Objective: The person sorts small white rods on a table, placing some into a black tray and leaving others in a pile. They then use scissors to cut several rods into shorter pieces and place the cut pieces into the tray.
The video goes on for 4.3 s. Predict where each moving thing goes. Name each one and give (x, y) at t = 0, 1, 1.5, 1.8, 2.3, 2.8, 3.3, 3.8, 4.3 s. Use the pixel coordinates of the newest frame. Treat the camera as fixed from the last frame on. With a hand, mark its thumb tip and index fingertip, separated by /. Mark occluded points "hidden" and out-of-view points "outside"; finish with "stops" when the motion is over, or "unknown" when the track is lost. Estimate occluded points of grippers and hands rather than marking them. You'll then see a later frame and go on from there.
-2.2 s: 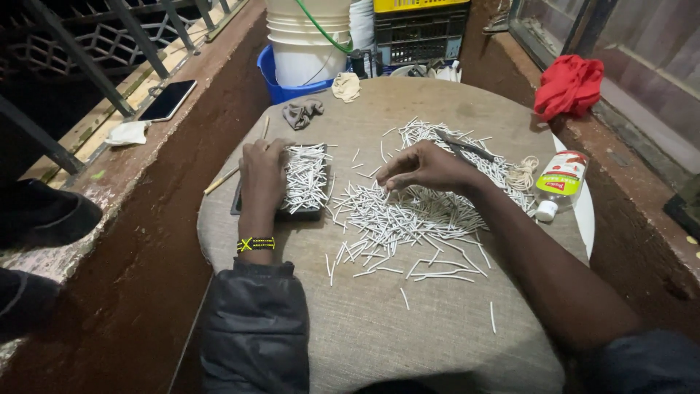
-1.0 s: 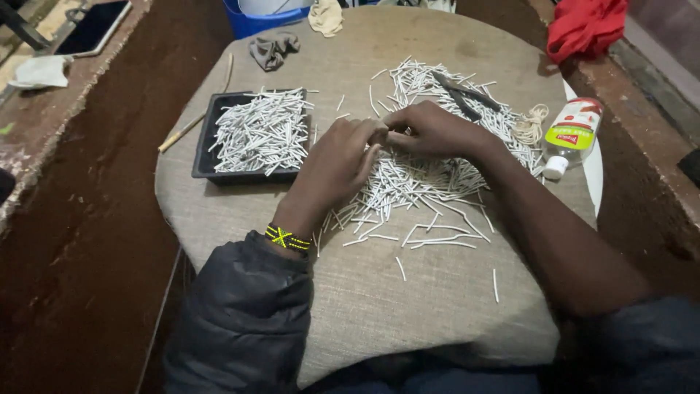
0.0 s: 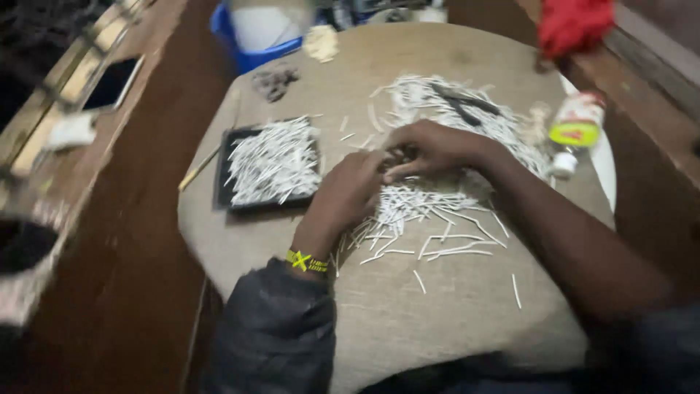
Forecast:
bunch of white rods: hidden hidden hidden (374, 162) (354, 141) (260, 118) hidden hidden hidden
left hand: (381, 189)/(386, 159) (370, 189)/(380, 176) (368, 184)/(378, 172) (382, 186)/(376, 158) (349, 143)/(350, 145) (255, 125)/(248, 118) (262, 151)/(259, 135) (378, 170)/(369, 146) (360, 155)/(362, 145)
right hand: (386, 187)/(393, 163) (382, 184)/(377, 168) (397, 218)/(380, 171) (380, 179)/(386, 172) (364, 144)/(356, 122) (368, 188)/(357, 175) (386, 220)/(350, 180) (368, 178)/(364, 163) (365, 152)/(359, 130)

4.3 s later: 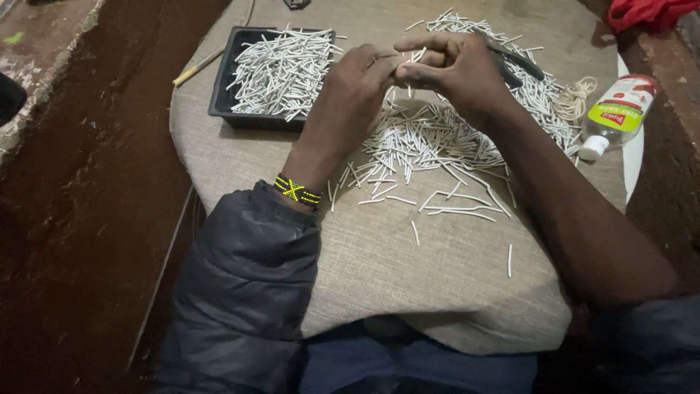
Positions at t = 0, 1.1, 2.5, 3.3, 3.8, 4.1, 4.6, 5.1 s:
bunch of white rods: hidden hidden (406, 71) (261, 71) hidden hidden hidden hidden
bunch of white rods: hidden hidden hidden hidden hidden (388, 113) (401, 79) (402, 58)
left hand: (394, 75)/(401, 63) (309, 70)/(338, 73) (405, 101)/(418, 57) (250, 87)/(268, 75) (282, 55)/(308, 51) (401, 118)/(403, 79) (390, 108)/(398, 62) (386, 78)/(393, 58)
right hand: (401, 75)/(398, 49) (413, 167)/(376, 93) (402, 78)/(402, 42) (401, 85)/(395, 67) (400, 165)/(371, 121) (401, 139)/(396, 131) (403, 98)/(405, 70) (409, 68)/(412, 40)

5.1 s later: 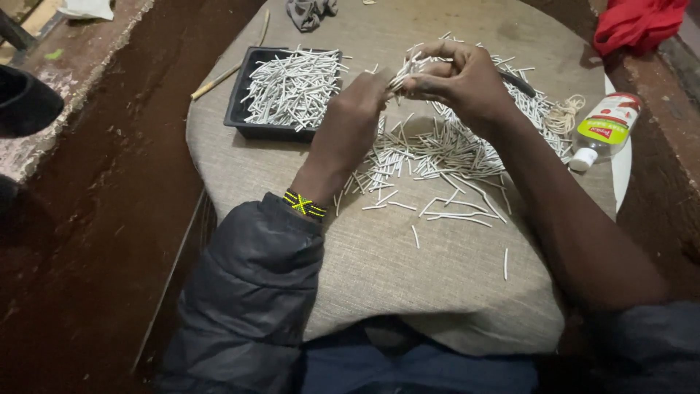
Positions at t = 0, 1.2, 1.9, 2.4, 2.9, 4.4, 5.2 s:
black plastic tray: (285, 93) (283, 93) (286, 104) (289, 102) (271, 95) (258, 91) (258, 91)
left hand: (388, 93)/(394, 76) (247, 90)/(245, 76) (232, 142)/(248, 125) (249, 149)/(245, 125) (288, 146)/(270, 138) (282, 195)/(276, 177) (360, 217)/(311, 171)
right hand: (408, 84)/(411, 60) (400, 122)/(393, 114) (399, 169)/(386, 140) (401, 168)/(386, 138) (401, 165)/(386, 136) (398, 178)/(381, 138) (394, 128)/(390, 80)

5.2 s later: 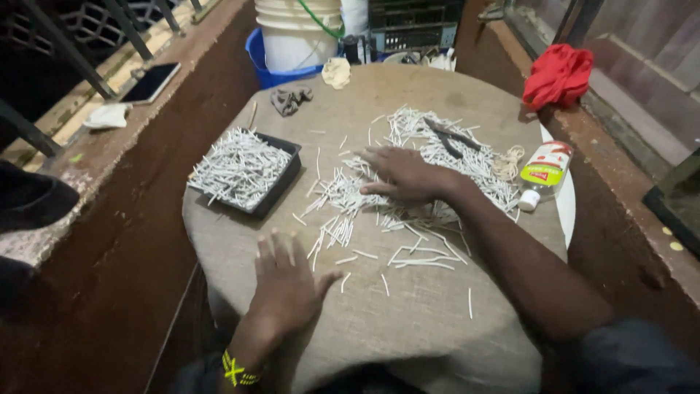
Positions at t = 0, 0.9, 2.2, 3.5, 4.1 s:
left hand: (339, 272)/(294, 235) (360, 147)/(345, 144) (364, 171)/(364, 153) (356, 131)/(364, 140) (336, 123)/(357, 134)
right hand: (361, 191)/(356, 151) (404, 226)/(393, 223) (387, 200)/(367, 165) (379, 146)/(373, 140) (377, 135)/(371, 135)

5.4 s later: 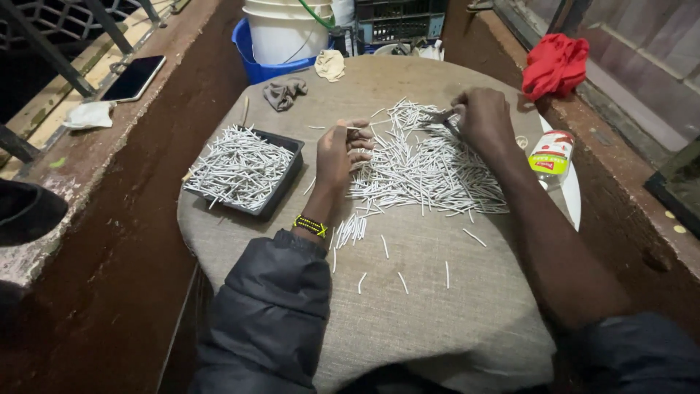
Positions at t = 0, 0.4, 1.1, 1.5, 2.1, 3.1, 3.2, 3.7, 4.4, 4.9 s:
black-handled cutting pliers: (446, 119) (399, 125) (389, 128) (381, 131) (391, 134) (390, 127) (386, 127) (416, 118) (415, 127) (395, 138)
thin white rod: (352, 128) (366, 121) (363, 125) (362, 124) (363, 137) (371, 131) (367, 131) hidden hidden hidden
left hand: (342, 121)/(366, 120) (347, 123)/(364, 119) (352, 126)/(367, 120) (347, 123)/(365, 115) (368, 135)/(371, 140) (365, 132)/(374, 138) (365, 130)/(371, 136) (364, 138)/(362, 139) (382, 160)/(379, 158) (374, 129)/(365, 124)
right hand: (458, 108)/(453, 104) (408, 115)/(399, 109) (397, 116)/(390, 113) (385, 133)/(374, 135) (371, 151)/(388, 166) (378, 142)/(395, 159) (375, 138)/(388, 159) (393, 122)/(387, 140) (404, 131)/(406, 149) (394, 154)/(403, 168)

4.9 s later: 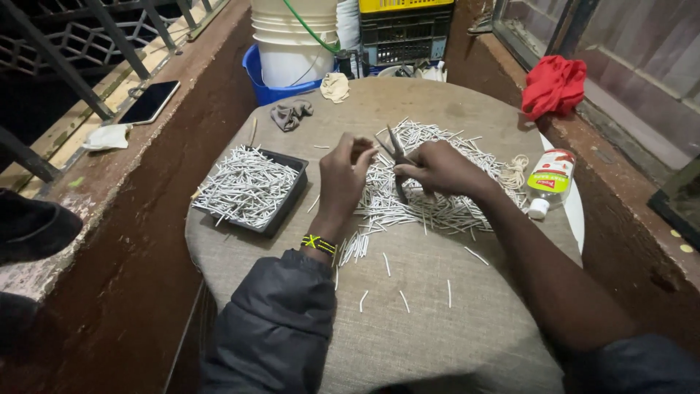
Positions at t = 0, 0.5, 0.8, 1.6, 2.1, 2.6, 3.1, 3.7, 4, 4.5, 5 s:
black-handled cutting pliers: (398, 156) (394, 158) (390, 156) (388, 152) (387, 145) (437, 120) (437, 127) (438, 128) (438, 133) stops
thin white rod: (369, 144) (375, 143) (378, 158) (370, 148) (364, 145) hidden hidden hidden hidden hidden hidden
left hand: (378, 148)/(369, 143) (384, 152)/(375, 149) (378, 153)/(368, 156) (379, 144)/(369, 151) (377, 139)/(368, 148) (362, 167)/(354, 165) (399, 198)/(399, 192) (376, 182)/(387, 161) (405, 209)/(403, 199) (398, 178)/(401, 178) (420, 219)/(420, 206)
right hand: (398, 171)/(407, 185) (392, 171)/(399, 178) (375, 178)/(392, 189) (374, 173)/(393, 191) (394, 162)/(391, 169) (440, 131)/(437, 137) (432, 137)/(433, 150) (432, 141)/(434, 151) (442, 144)/(438, 148) (436, 149)/(432, 150) (436, 152)/(430, 153)

